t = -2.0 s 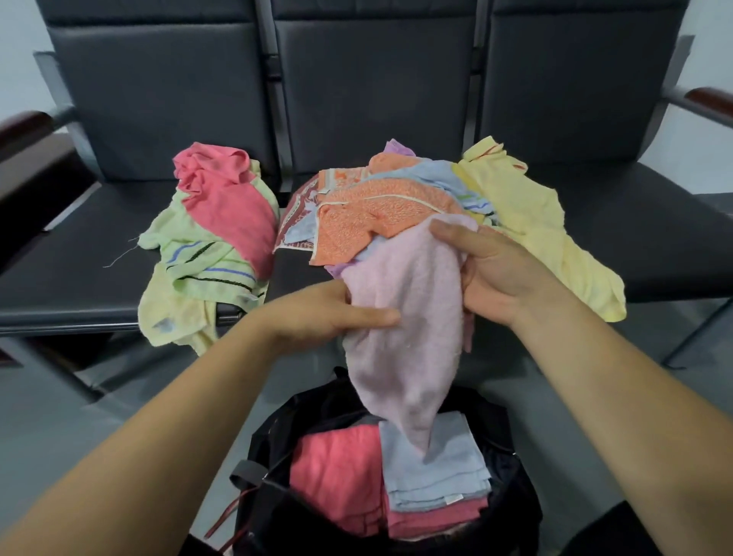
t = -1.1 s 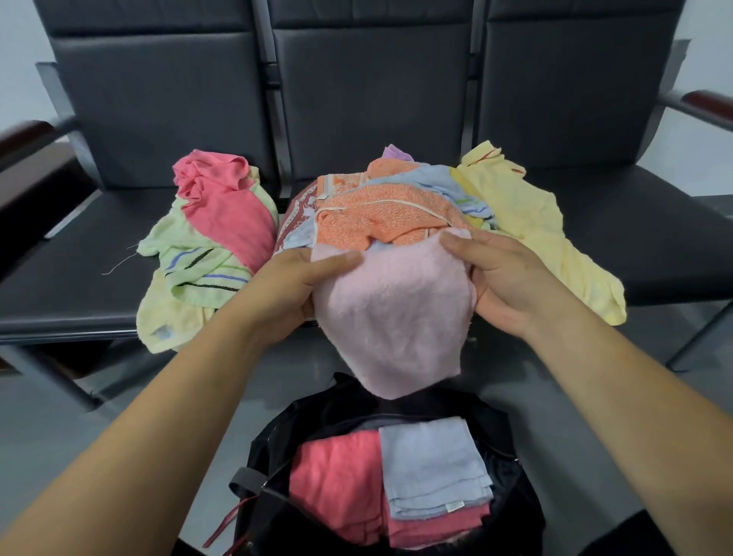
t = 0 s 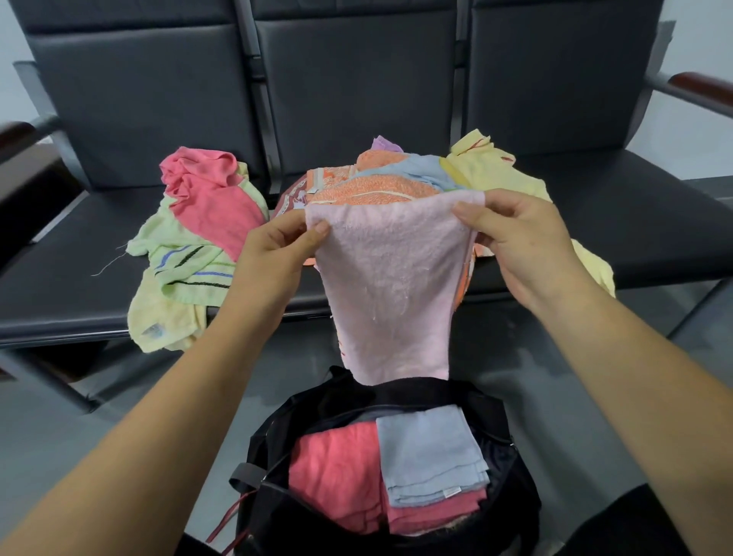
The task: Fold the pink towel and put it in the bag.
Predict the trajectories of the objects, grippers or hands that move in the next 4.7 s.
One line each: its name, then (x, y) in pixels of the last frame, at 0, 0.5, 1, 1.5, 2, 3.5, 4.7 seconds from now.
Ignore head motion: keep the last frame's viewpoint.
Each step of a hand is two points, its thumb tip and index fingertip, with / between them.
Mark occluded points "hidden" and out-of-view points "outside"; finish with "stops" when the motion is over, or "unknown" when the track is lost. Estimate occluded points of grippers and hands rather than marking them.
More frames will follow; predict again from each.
pale pink towel: (394, 284) (384, 250) (386, 340) (393, 311) (395, 307) (394, 275) (343, 424)
left hand: (323, 227)/(338, 218) (315, 205)/(324, 180) (361, 260)/(350, 254) (352, 259)/(349, 267) (350, 286)/(357, 267) (333, 255)/(339, 247) (294, 392)/(302, 395)
right hand: (456, 209)/(453, 201) (416, 241)/(434, 164) (414, 317)/(400, 284) (416, 267)/(414, 251) (429, 280)/(413, 261) (439, 245)/(445, 240) (371, 389)/(371, 391)

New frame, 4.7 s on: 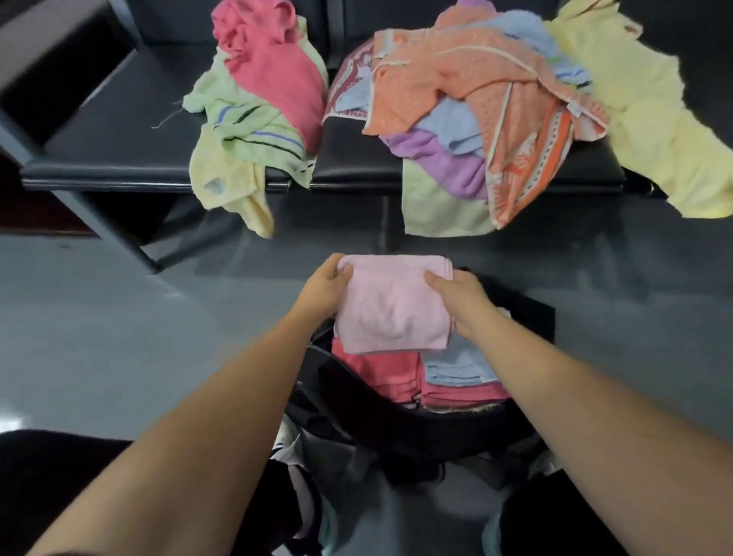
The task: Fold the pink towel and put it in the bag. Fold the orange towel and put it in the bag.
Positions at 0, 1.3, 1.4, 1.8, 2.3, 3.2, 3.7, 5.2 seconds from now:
pale pink towel: (393, 303) (374, 357) stops
orange leaf-patterned towel: (481, 92) (481, 92) (481, 92) (478, 92) (474, 100) (461, 148) (410, 242) (409, 233)
left hand: (349, 264)/(356, 270) (371, 260)/(375, 266) (388, 227)/(392, 235) (415, 155)/(415, 154) (400, 128)/(399, 119) (434, 28)/outside (409, 70)/(424, 68) (340, 59)/(351, 72)
right hand: (425, 275)/(423, 279) (449, 249)/(449, 245) (466, 216)/(463, 210) (525, 145)/(529, 153) (538, 101)/(533, 94) outside (463, 167)/(483, 177) (473, 210)/(496, 202)

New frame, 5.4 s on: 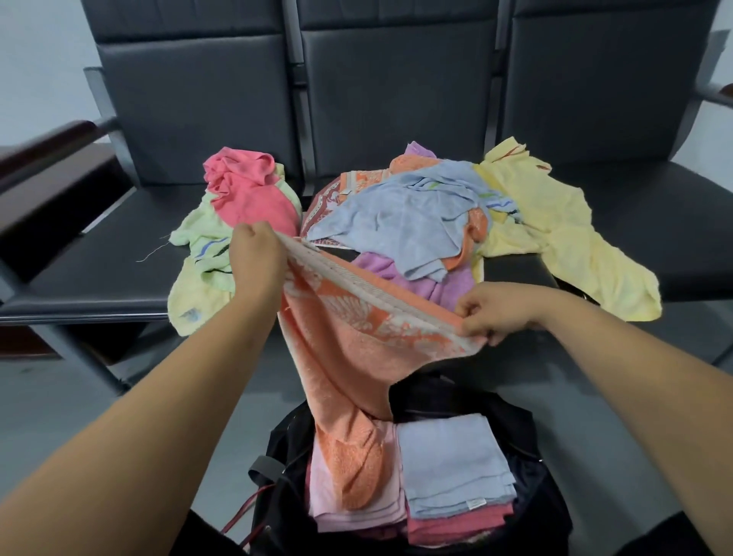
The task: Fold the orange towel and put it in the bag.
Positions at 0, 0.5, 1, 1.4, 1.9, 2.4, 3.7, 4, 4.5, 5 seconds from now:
orange leaf-patterned towel: (357, 350) (368, 344) (380, 372) (378, 383) (383, 382) (379, 369) (412, 306) (450, 250) (448, 291) (401, 289)
left hand: (257, 232)/(267, 236) (308, 258)/(309, 250) (366, 266)/(382, 267) (396, 266)/(389, 277) (399, 317)/(390, 316) (372, 285)/(365, 270) (381, 134)/(352, 151) outside (300, 85)/(262, 67) (330, 40)/(299, 7)
right hand: (456, 328)/(462, 331) (477, 246)/(479, 246) (441, 260)/(438, 254) (396, 284)/(401, 286) (416, 271)/(418, 284) (432, 270)/(436, 267) (499, 70)/(549, 66) outside outside (519, 36)/(504, 34)

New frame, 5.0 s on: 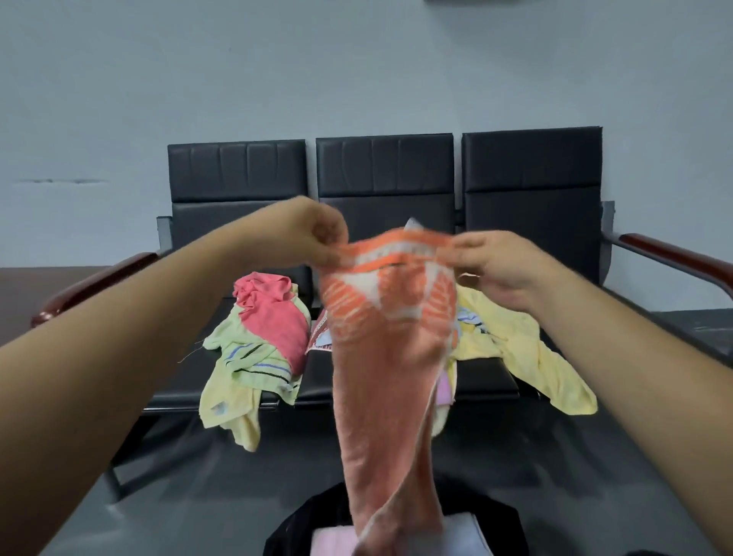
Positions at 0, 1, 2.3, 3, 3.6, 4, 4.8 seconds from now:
orange leaf-patterned towel: (387, 378) (399, 397) (394, 406) (398, 400) (404, 389) (419, 392) (404, 394)
left hand: (352, 263)/(341, 253) (375, 370)/(379, 353) (391, 371)/(389, 348) (375, 366)/(380, 362) (365, 347)/(375, 339) (366, 344)/(372, 344) (373, 341)/(360, 328)
right hand: (434, 257)/(429, 253) (425, 285)/(422, 287) (428, 336)/(412, 328) (439, 342)/(424, 333) (448, 331)/(439, 325) (449, 334)/(443, 331) (423, 362)/(435, 315)

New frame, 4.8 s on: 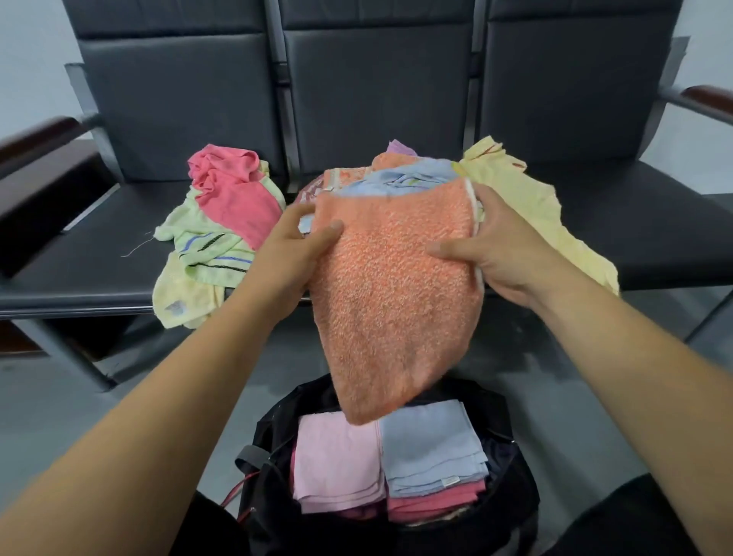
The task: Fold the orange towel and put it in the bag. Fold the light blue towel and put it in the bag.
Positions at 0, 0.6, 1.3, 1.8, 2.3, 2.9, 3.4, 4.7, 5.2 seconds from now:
orange leaf-patterned towel: (393, 292) (404, 274) (413, 284) (415, 290) (442, 292) (459, 417) (450, 442) stops
light blue striped towel: (401, 179) (401, 179) (401, 179) (401, 179) (401, 179) (401, 179) (401, 179) (423, 103) hidden
left hand: (350, 222)/(334, 206) (361, 237)/(371, 233) (362, 283)/(355, 237) (359, 266)/(354, 236) (380, 228)/(392, 231) (425, 405)/(419, 396) (384, 369)/(375, 384) (373, 152)/(377, 155) outside
right hand: (420, 251)/(441, 187) (429, 233)/(435, 203) (440, 239)/(440, 218) (440, 264)/(447, 226) (485, 247)/(493, 233) (477, 406)/(480, 402) (485, 399)/(492, 398) (447, 143)/(458, 141) (490, 74)/(472, 81)

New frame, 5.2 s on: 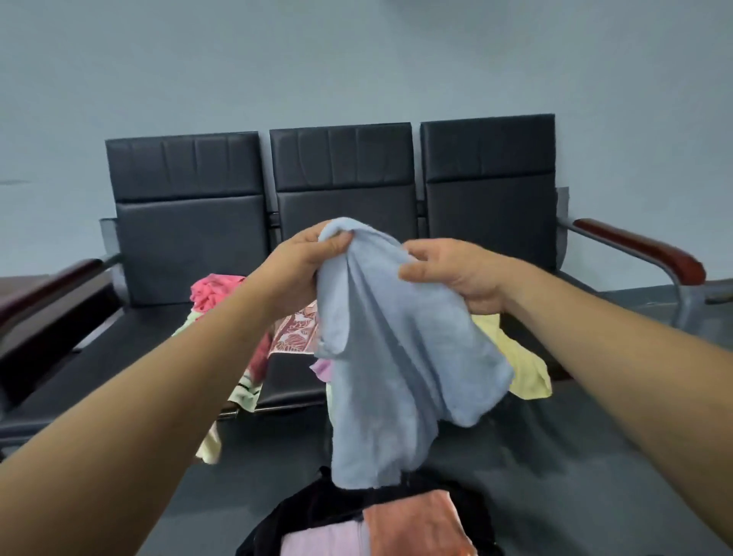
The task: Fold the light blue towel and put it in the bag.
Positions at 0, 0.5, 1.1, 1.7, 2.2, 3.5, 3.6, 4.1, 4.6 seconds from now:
light blue striped towel: (395, 350) (393, 403) (387, 409) (384, 425) (382, 432) (343, 430) (340, 427) (342, 404) (361, 387)
left hand: (354, 234)/(368, 235) (385, 296)/(400, 306) (386, 307)/(396, 309) (373, 299)/(372, 315) (386, 321)/(369, 323) (311, 292)/(312, 306) (292, 288)/(293, 303) (231, 298)/(233, 311) (333, 305)/(334, 312)
right hand: (390, 276)/(386, 272) (378, 275)/(374, 296) (364, 291)/(384, 308) (384, 306)/(382, 317) (376, 336)/(387, 339) (356, 433)/(359, 432) (373, 429)/(379, 437) (425, 337)/(427, 336) (394, 289)/(375, 286)

